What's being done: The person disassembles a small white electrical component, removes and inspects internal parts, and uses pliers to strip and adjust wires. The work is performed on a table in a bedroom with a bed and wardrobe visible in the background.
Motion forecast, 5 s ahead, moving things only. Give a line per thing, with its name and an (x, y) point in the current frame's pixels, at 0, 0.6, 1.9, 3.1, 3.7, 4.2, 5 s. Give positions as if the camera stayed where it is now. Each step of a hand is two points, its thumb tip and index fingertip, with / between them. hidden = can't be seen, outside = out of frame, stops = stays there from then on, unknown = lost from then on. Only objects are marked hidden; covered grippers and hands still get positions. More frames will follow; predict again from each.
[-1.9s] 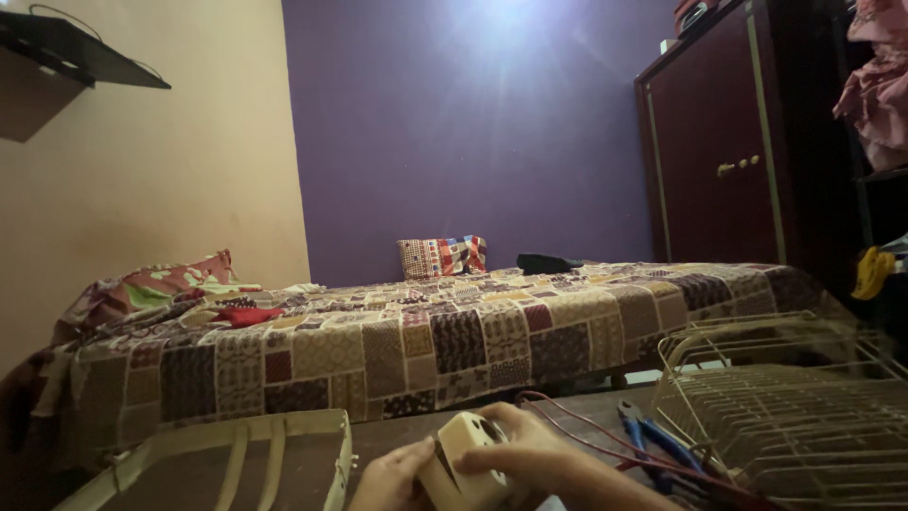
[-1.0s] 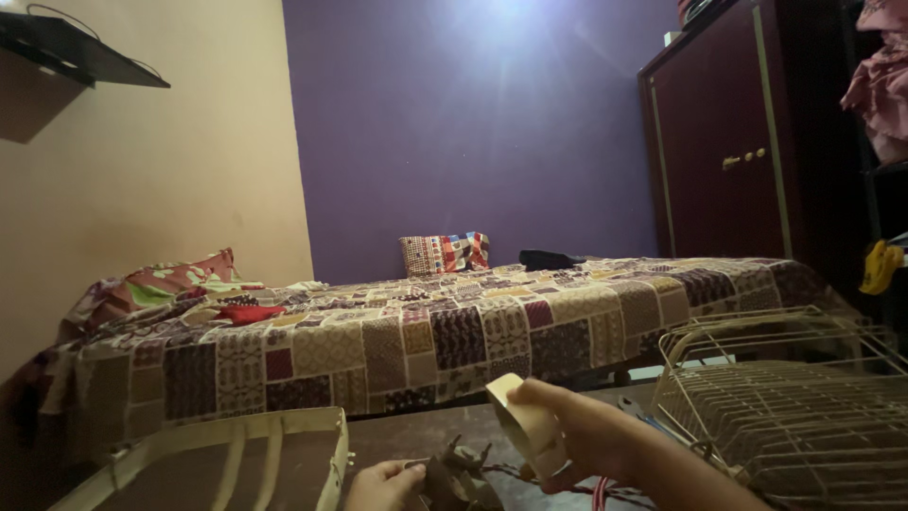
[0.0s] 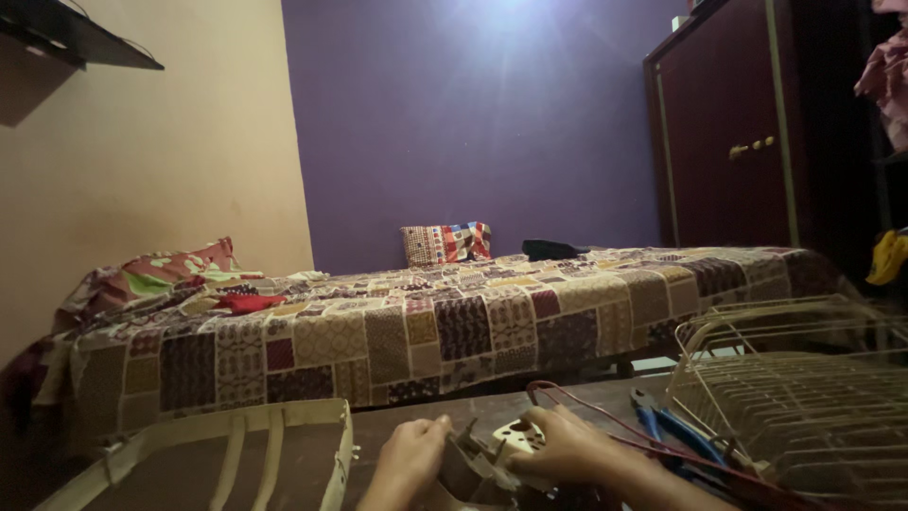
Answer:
cream vented housing cover: (519, 447) (536, 467) stops
cream shallow housing half: (443, 497) (446, 501) (425, 474) (444, 466) (433, 465) (439, 452) (422, 440)
small dark electric motor: (475, 471) (478, 466) (469, 461) (484, 448) (475, 447) (477, 439) (513, 411)
left hand: (441, 424)/(432, 453) (462, 452)/(442, 442) (437, 489)/(453, 429) (392, 491)/(395, 487) (429, 397)/(441, 415) (451, 431)/(436, 394) (398, 392)/(410, 418)
right hand: (514, 465)/(528, 431) (501, 431)/(496, 429) (479, 409)/(484, 422) (508, 389)/(508, 410) (495, 395)/(489, 410) (496, 390)/(490, 406) (535, 368)/(524, 383)

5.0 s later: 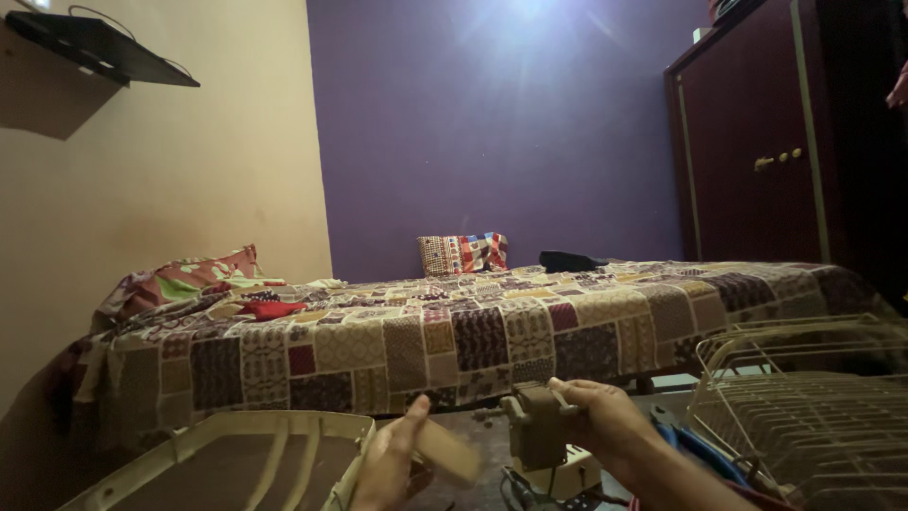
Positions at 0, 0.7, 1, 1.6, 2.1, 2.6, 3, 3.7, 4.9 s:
cream shallow housing half: (445, 451) (442, 464) (448, 474) (420, 474) stops
small dark electric motor: (536, 424) (531, 450) (531, 453) (524, 448) (512, 461) (483, 455) (476, 453) (485, 477) (512, 472)
left hand: (422, 402)/(432, 429) (461, 466)/(406, 435) (466, 487)/(413, 451) (462, 388)/(509, 432) (488, 409)/(519, 440) (458, 401)/(489, 428) (446, 410)/(471, 415) (458, 417)/(476, 431) (478, 419)/(477, 443)
right hand: (558, 381)/(547, 396) (538, 401)/(539, 413) (543, 406)/(538, 418) (532, 395)/(524, 410) (517, 401)/(506, 416) (511, 427)/(524, 432) (486, 501)/(501, 495) (495, 492)/outside (542, 463)/(532, 461)

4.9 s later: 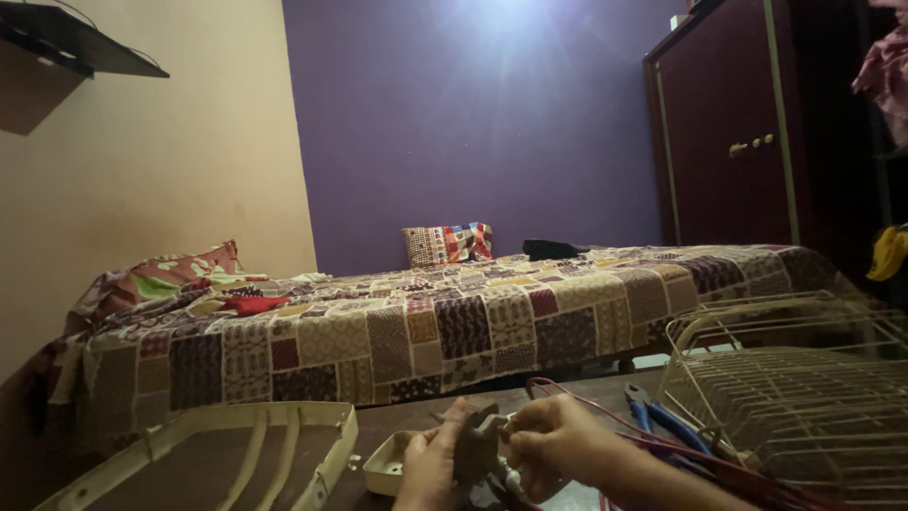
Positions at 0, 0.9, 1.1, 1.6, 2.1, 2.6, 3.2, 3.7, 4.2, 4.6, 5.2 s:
small dark electric motor: (477, 447) (456, 479) (458, 483) (467, 484) (466, 467) stops
long black screwdriver: hidden hidden hidden hidden hidden hidden hidden hidden (684, 419) (617, 375) (485, 348)
red electrical wires: (653, 443) (653, 443) (653, 443) (653, 443) (634, 442) (648, 440) (661, 452) (653, 453) (647, 453) (606, 463) (606, 463)
left hand: (455, 402)/(457, 426) (449, 442)/(454, 451) (448, 449)/(455, 453) (449, 453)/(437, 452) (455, 415)/(419, 400) (607, 434)/(595, 419) (632, 479)/(636, 452) (625, 479)/(621, 447) (629, 480)/(629, 455) (581, 375)/(592, 401) (488, 341)/(493, 339)
right hand: (517, 442)/(508, 440) (507, 472)/(492, 486) (503, 482)/(488, 490) (517, 443)/(504, 436) (576, 385)/(575, 388) (680, 421)/(681, 415) (678, 450)/(668, 443) (677, 467)/(696, 453) (635, 387)/(645, 387) (556, 290)/(553, 294) (506, 324)/(505, 322)

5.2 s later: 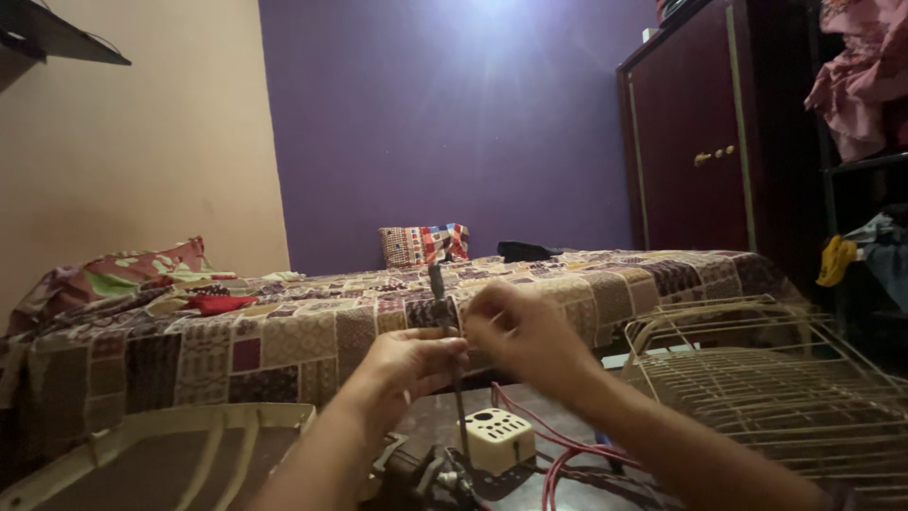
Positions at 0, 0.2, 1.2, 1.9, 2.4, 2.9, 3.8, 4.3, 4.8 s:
small dark electric motor: (411, 474) (411, 474) (413, 503) (411, 507) (404, 508) (405, 506) outside outside outside
long black screwdriver: (450, 348) (472, 351) (499, 371) (500, 372) (497, 370) (497, 369) (486, 371) (462, 351) (467, 364)
left hand: (452, 341)/(458, 339) (481, 360)/(477, 347) outside/(451, 495) outside/(451, 496) (455, 504)/(455, 483) (456, 501)/(456, 480) (453, 507)/(451, 488) (447, 498)/(439, 486) (453, 490)/(444, 482)
right hand: (469, 324)/(469, 322) (471, 280)/(477, 275) (527, 249)/(507, 264) (531, 249)/(505, 267) (529, 249)/(504, 266) (526, 245)/(501, 263) (513, 240)/(492, 264) (485, 228)/(467, 259) (489, 236)/(482, 284)

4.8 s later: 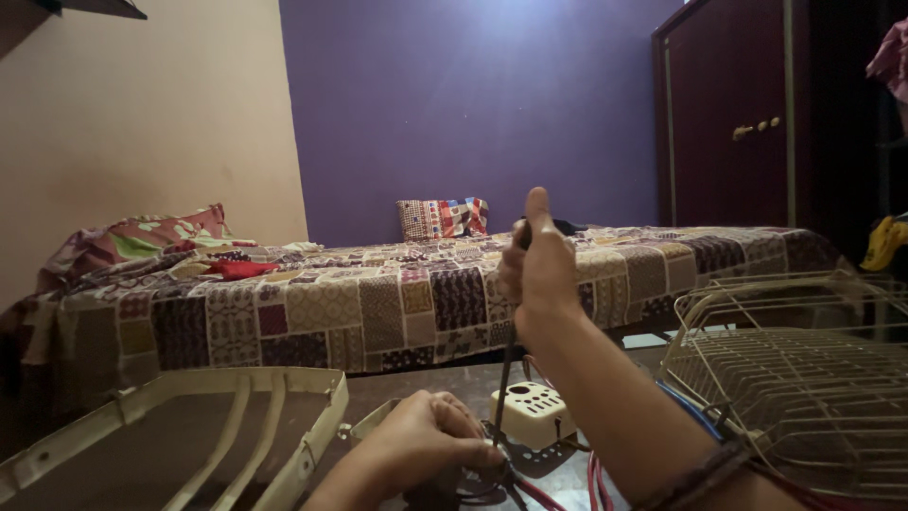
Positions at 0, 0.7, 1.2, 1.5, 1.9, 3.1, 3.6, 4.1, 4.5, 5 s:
small dark electric motor: (447, 480) (454, 457) (454, 458) (456, 456) (458, 452) stops
long black screwdriver: (512, 332) (530, 338) (514, 322) (511, 316) (523, 319) (527, 324) (507, 316) (499, 303) (488, 304) (489, 308)
left hand: (495, 460)/(484, 453) (487, 495)/(479, 468) (489, 486)/(487, 454) (493, 482)/(491, 457) (494, 479)/(489, 455) (496, 479)/(490, 456) (496, 475)/(489, 454) stops
right hand: (540, 194)/(531, 246) (580, 190)/(564, 242) (539, 178)/(518, 209) (534, 162)/(514, 202) (559, 170)/(531, 206) (569, 178)/(532, 217) (536, 163)/(523, 218) (521, 153)/(523, 221) (487, 153)/(486, 187) (485, 151)/(483, 186)

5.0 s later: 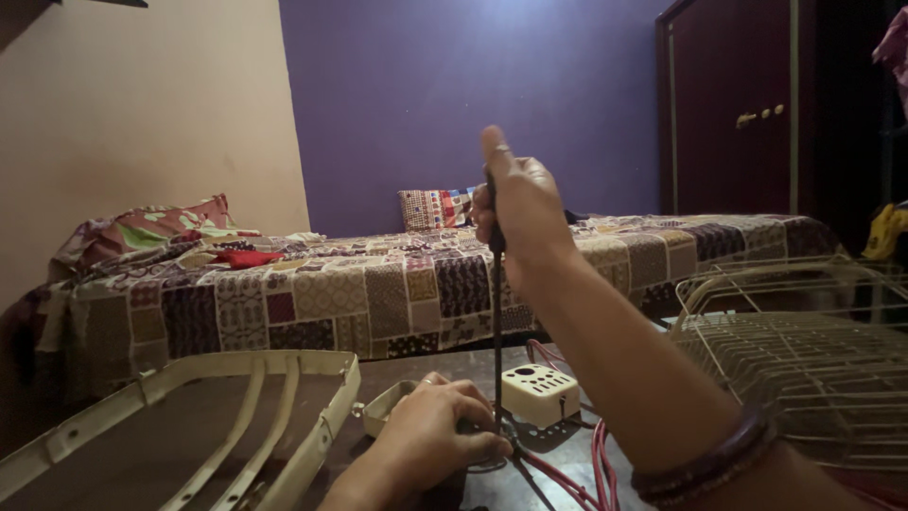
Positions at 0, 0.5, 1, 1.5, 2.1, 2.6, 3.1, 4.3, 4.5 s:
long black screwdriver: (497, 295) (495, 293) (484, 291) (486, 293) (504, 363) (509, 384) (507, 398) (514, 403) (535, 388)
left hand: (503, 453)/(492, 433) (501, 454)/(493, 434) (501, 455)/(493, 437) (504, 457)/(493, 438) (495, 455)/(486, 436) (489, 460)/(489, 431) (492, 458)/(478, 431) (485, 441)/(481, 428) (484, 442)/(477, 431)
right hand: (492, 139)/(490, 174) (496, 160)/(461, 180) (485, 163)/(450, 189) (488, 157)/(450, 184) (481, 403)/(512, 397) (505, 432)/(519, 426) (507, 445)/(515, 442) (514, 446)/(515, 452) (528, 435)/(518, 429)

